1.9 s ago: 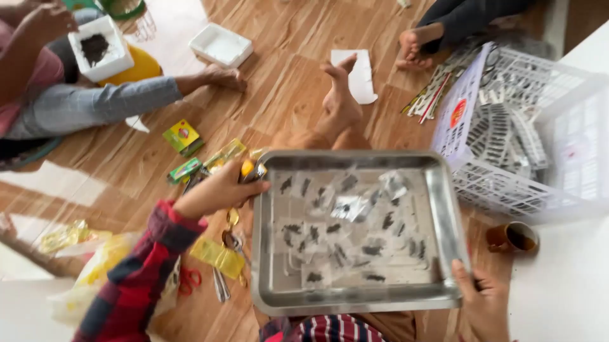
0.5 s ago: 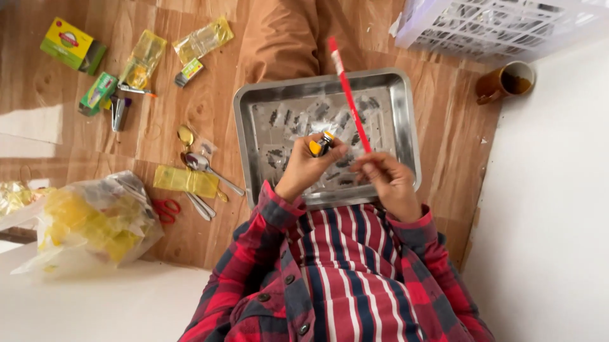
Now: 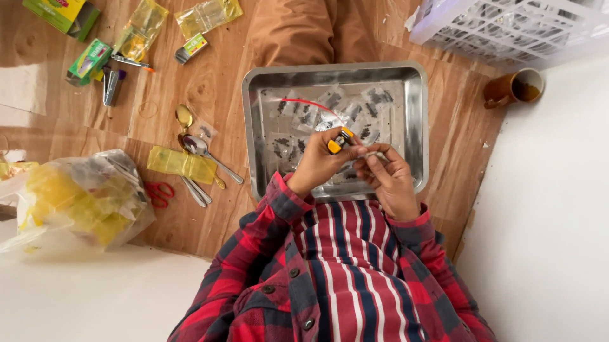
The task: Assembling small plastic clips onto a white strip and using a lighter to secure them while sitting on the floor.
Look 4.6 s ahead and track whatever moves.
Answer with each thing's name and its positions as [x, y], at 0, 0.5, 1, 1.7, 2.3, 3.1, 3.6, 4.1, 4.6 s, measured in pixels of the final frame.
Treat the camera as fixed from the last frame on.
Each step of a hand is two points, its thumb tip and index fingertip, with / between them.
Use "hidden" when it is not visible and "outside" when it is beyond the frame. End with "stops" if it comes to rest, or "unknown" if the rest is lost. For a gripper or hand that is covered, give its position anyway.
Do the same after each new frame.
yellow and black mini stapler: [340, 141] [329, 134] [351, 146] [352, 152] [331, 132] [330, 136] stops
long white and red card strip: [322, 107] [314, 74] [345, 71] [359, 81] [329, 58] [341, 75] [342, 79] [340, 77] [346, 81]
small clear sachet with dark contents: hidden [392, 152] [401, 157] [409, 157] [380, 159] [355, 155] [354, 154] [353, 153] [355, 150]
left hand: [368, 153]/[360, 146] [353, 138]/[350, 136] [368, 154]/[363, 156] [371, 157]/[366, 148] [351, 133]/[344, 128] [350, 146]/[347, 136] [348, 146]/[347, 136] [349, 143]/[346, 131] [337, 154]/[336, 108]
right hand: [372, 160]/[370, 152] [422, 145]/[422, 141] [398, 150]/[403, 153] [387, 149]/[391, 147] [389, 151]/[388, 149] [357, 148]/[357, 141] [359, 147]/[358, 147] [354, 150]/[353, 148] [362, 147]/[362, 145]

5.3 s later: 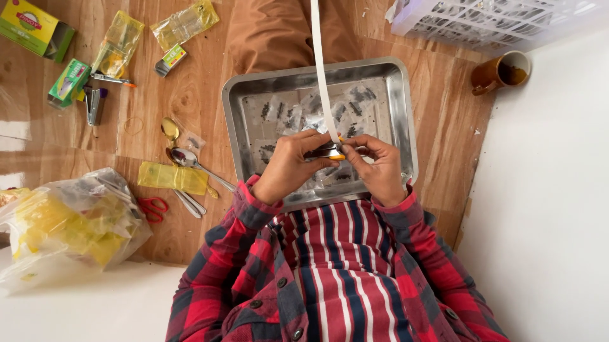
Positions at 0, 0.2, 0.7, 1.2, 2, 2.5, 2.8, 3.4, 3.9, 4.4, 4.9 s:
yellow and black mini stapler: [328, 151] [329, 148] [321, 153] [320, 155] [327, 163] [314, 133] [298, 128] [314, 141] [303, 132] [305, 133] [308, 133]
long white and red card strip: [321, 71] [315, 70] [319, 92] [321, 88] [346, 93] [356, 69] [327, 65] [343, 61] [318, 77] [307, 70] [307, 72]
small clear sachet with dark contents: [341, 150] [340, 148] hidden hidden [344, 157] [344, 147] [326, 133] [339, 140] hidden hidden hidden
small clear sachet with dark contents: hidden hidden hidden hidden hidden hidden [376, 126] [357, 134] [334, 154] [330, 148] [331, 144]
left hand: [337, 164]/[336, 136] [335, 158]/[335, 135] [327, 167]/[329, 145] [326, 170]/[327, 149] [329, 175]/[330, 153] [348, 145]/[338, 132] [328, 129]/[322, 126] [336, 143]/[332, 136] [333, 135]/[327, 133] [328, 134]/[319, 140] [331, 137]/[315, 144]
right hand: [342, 147]/[342, 145] [344, 145]/[344, 145] [337, 147]/[335, 139] [337, 149]/[335, 138] [336, 142]/[340, 143] [374, 115]/[374, 112] [375, 132]/[371, 117] [359, 128]/[366, 124] [341, 156]/[345, 151] [324, 164]/[331, 140] [330, 150]/[332, 149]

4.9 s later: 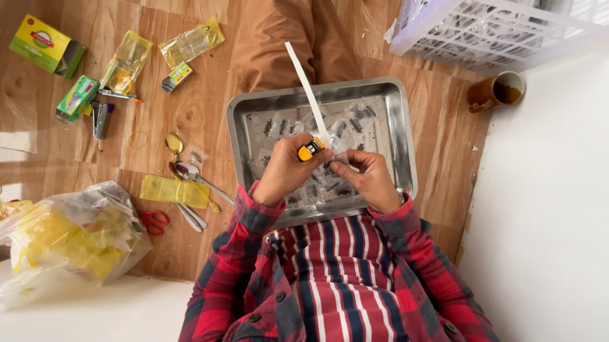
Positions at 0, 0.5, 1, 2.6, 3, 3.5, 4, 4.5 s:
yellow and black mini stapler: [310, 149] [310, 150] [310, 143] [307, 193] [301, 194] [291, 191] [294, 202] [282, 199]
long white and red card strip: [309, 92] [311, 93] [320, 98] [302, 112] [290, 114] [273, 120] [277, 134] [260, 133]
small clear sachet with dark contents: [332, 160] [331, 157] [331, 157] hidden hidden [307, 192] [312, 200] [300, 200]
left hand: [332, 153]/[317, 159] [328, 151]/[315, 161] [329, 156]/[319, 158] [296, 201]/[302, 189] [293, 204]/[297, 196] [293, 201]/[297, 194] [305, 201]/[296, 202] [296, 199]/[287, 201]
right hand: [331, 165]/[333, 164] [327, 165]/[333, 167] [326, 165]/[330, 169] [325, 190]/[322, 179] [321, 190]/[320, 184] unknown

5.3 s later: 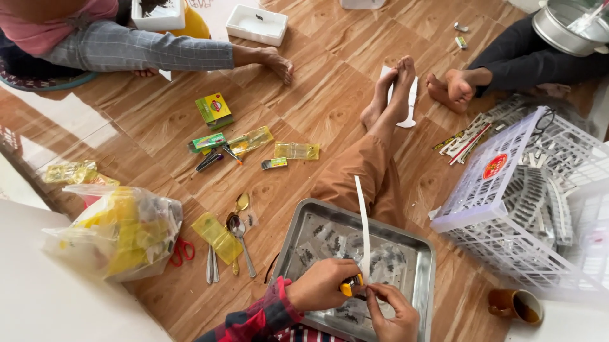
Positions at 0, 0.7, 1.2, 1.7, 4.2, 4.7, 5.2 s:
yellow and black mini stapler: [351, 285] [349, 280] [354, 275] [360, 277] [363, 260] [353, 276] [352, 254]
long white and red card strip: [365, 226] [370, 225] [375, 216] [378, 234] [387, 213] [375, 224] [366, 220]
left hand: [356, 290]/[352, 285] [354, 287]/[351, 282] [354, 281]/[358, 279] [374, 287]/[367, 286] [376, 272]/[372, 272] [370, 288]/[368, 286] [370, 264]/[369, 260]

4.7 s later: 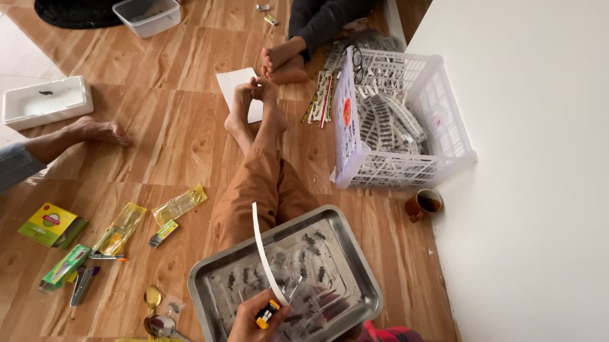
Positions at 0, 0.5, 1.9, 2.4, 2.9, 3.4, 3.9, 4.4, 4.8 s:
yellow and black mini stapler: [267, 314] [247, 301] [245, 270] [247, 271] [239, 276] [245, 276] [248, 287] [246, 296] [245, 301]
long white and red card strip: [261, 253] [244, 260] [245, 226] [244, 227] [254, 237] [245, 236] [243, 244] [239, 246] [243, 253]
small clear sachet with dark contents: hidden [292, 294] [273, 278] [269, 281] [275, 281] [270, 279] [268, 290] [265, 298] [264, 303]
left hand: [287, 313]/[285, 312] [268, 297]/[265, 294] [257, 266]/[255, 273] [257, 269]/[256, 269] [253, 275]/[253, 278] [262, 272]/[257, 278] [259, 285]/[255, 289] [256, 294]/[252, 299] [258, 301]/[250, 305]

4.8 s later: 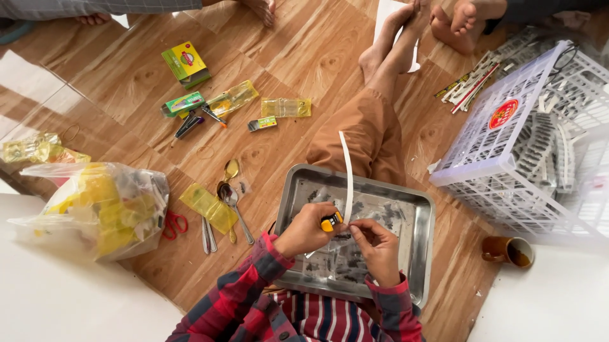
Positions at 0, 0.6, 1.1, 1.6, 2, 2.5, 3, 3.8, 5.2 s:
yellow and black mini stapler: [331, 221] [334, 223] [335, 223] [340, 223] [336, 221] [344, 230] [322, 220] [335, 232] [340, 215]
long white and red card strip: [349, 177] [353, 175] [357, 174] [370, 174] [367, 169] [374, 180] [379, 183] [365, 183] [368, 175]
left hand: [343, 229]/[334, 228] [345, 232]/[335, 229] [345, 232]/[336, 229] [347, 230]/[337, 224] [347, 230]/[346, 218] [351, 240]/[348, 234] [329, 231]/[331, 225] [342, 242]/[339, 236] [344, 224]/[342, 220]
right hand: [352, 231]/[351, 225] [354, 232]/[353, 226] [356, 231]/[355, 224] [357, 228]/[358, 221] [362, 232]/[364, 222] [357, 238]/[358, 234] [359, 241]/[361, 234] [351, 240]/[352, 233] [357, 231]/[358, 219]

